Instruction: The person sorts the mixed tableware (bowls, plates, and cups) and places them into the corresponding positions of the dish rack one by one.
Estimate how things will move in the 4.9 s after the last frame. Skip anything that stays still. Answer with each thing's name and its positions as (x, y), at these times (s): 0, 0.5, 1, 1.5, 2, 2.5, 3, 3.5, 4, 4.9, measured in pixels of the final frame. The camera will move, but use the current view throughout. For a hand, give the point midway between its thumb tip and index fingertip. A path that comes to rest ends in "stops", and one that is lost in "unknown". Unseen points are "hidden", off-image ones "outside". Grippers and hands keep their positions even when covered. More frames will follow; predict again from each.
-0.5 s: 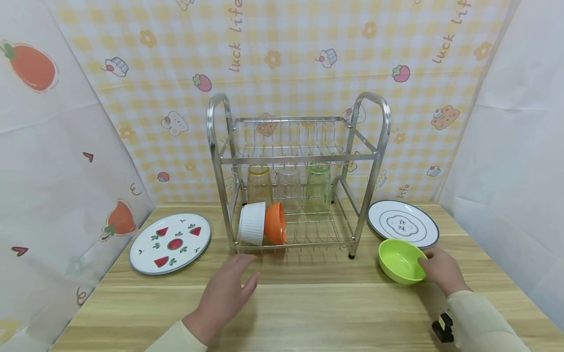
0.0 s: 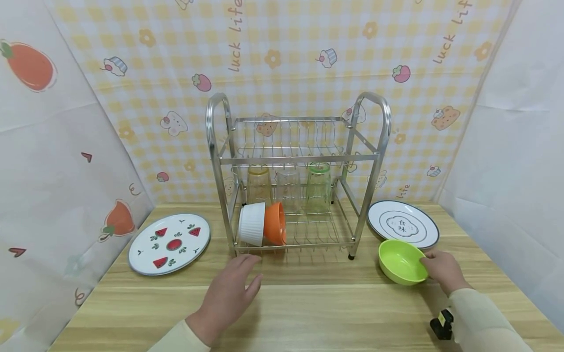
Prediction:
lime green bowl: (403, 262) (399, 265) (378, 267) (359, 275) (337, 282) (318, 285) (305, 287) (302, 286) (299, 284) (291, 279)
left hand: (257, 270) (258, 271) (258, 270) (261, 271) (271, 271) (280, 270) (282, 273) (280, 275) (275, 274) (268, 269)
right hand: (423, 262) (417, 263) (393, 260) (370, 262) (346, 265) (327, 265) (313, 265) (311, 265) (307, 264) (305, 272)

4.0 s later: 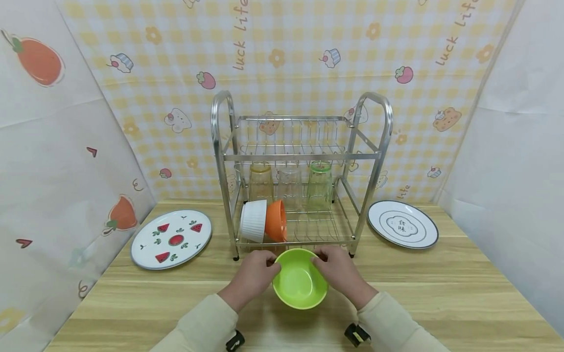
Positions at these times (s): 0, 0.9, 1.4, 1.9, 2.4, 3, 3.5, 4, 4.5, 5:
lime green bowl: (300, 279) (292, 274) (290, 270) (291, 265) (290, 257) (295, 249) (303, 244) (308, 232) (311, 221) (309, 217)
left hand: (276, 270) (269, 265) (268, 263) (266, 259) (264, 254) (269, 244) (262, 235) (241, 229) (222, 219) (220, 209)
right hand: (307, 261) (306, 268) (288, 292) (286, 299) (288, 291) (292, 281) (301, 274) (307, 259) (311, 241) (310, 228)

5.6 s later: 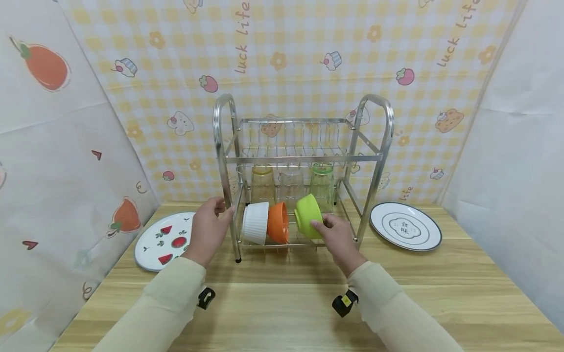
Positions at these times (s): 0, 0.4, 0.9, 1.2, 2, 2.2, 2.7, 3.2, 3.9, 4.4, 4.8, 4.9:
right hand: (308, 222) (306, 220) (303, 221) (302, 222) (301, 223) (301, 223) (301, 227) (301, 228) (304, 225) (310, 225) (307, 232) (306, 235)

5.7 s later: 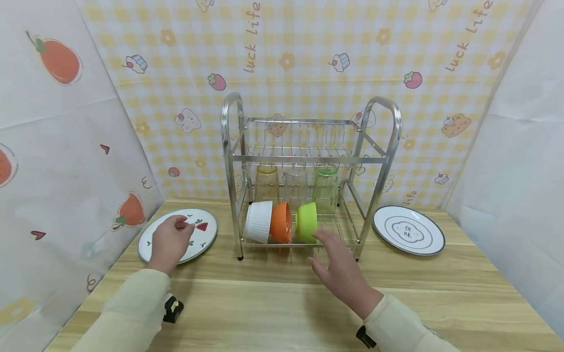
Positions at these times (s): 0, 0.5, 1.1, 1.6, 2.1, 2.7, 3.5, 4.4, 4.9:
white plate with watermelon pattern: (179, 236) (179, 236) (179, 236) (179, 236) (179, 236) (179, 236) (178, 237) (175, 235) (169, 221)
left hand: (184, 223) (158, 234) (144, 245) (134, 256) (141, 263) (141, 265) (146, 264) (141, 264) (131, 252)
right hand: (308, 248) (313, 252) (312, 255) (310, 262) (310, 264) stops

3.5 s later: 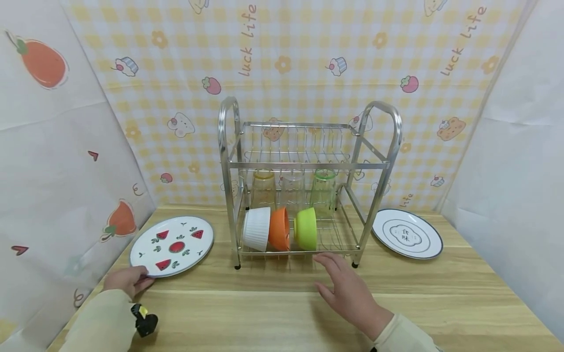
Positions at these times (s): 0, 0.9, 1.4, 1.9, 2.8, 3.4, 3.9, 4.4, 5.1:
white plate with watermelon pattern: (173, 246) (170, 244) (164, 230) (161, 212) (172, 210) (201, 214) (231, 223) (249, 222) (273, 228)
left hand: (138, 275) (132, 276) (122, 264) (120, 246) (130, 233) (151, 226) (179, 229) (198, 226) (220, 227)
right hand: (313, 272) (315, 274) (313, 274) (312, 273) (310, 271) (295, 256) (285, 246) (304, 239) (307, 231)

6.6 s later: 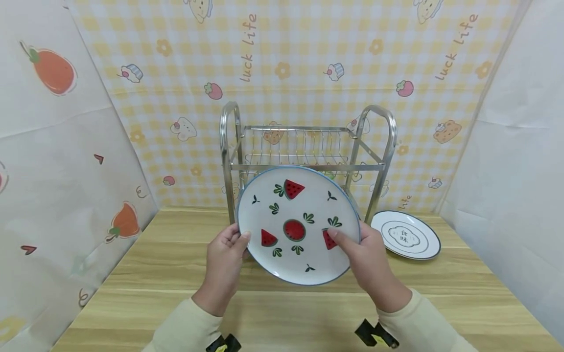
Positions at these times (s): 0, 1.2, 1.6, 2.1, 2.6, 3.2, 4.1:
white plate with watermelon pattern: (298, 226) (324, 194) (340, 164) (361, 117) (368, 95) (364, 96) (347, 111)
left hand: (245, 227) (239, 210) (222, 198) (223, 197) (229, 195) (229, 198) (231, 199)
right hand: (326, 227) (355, 190) (371, 164) (393, 116) (394, 95) (383, 93) (360, 109)

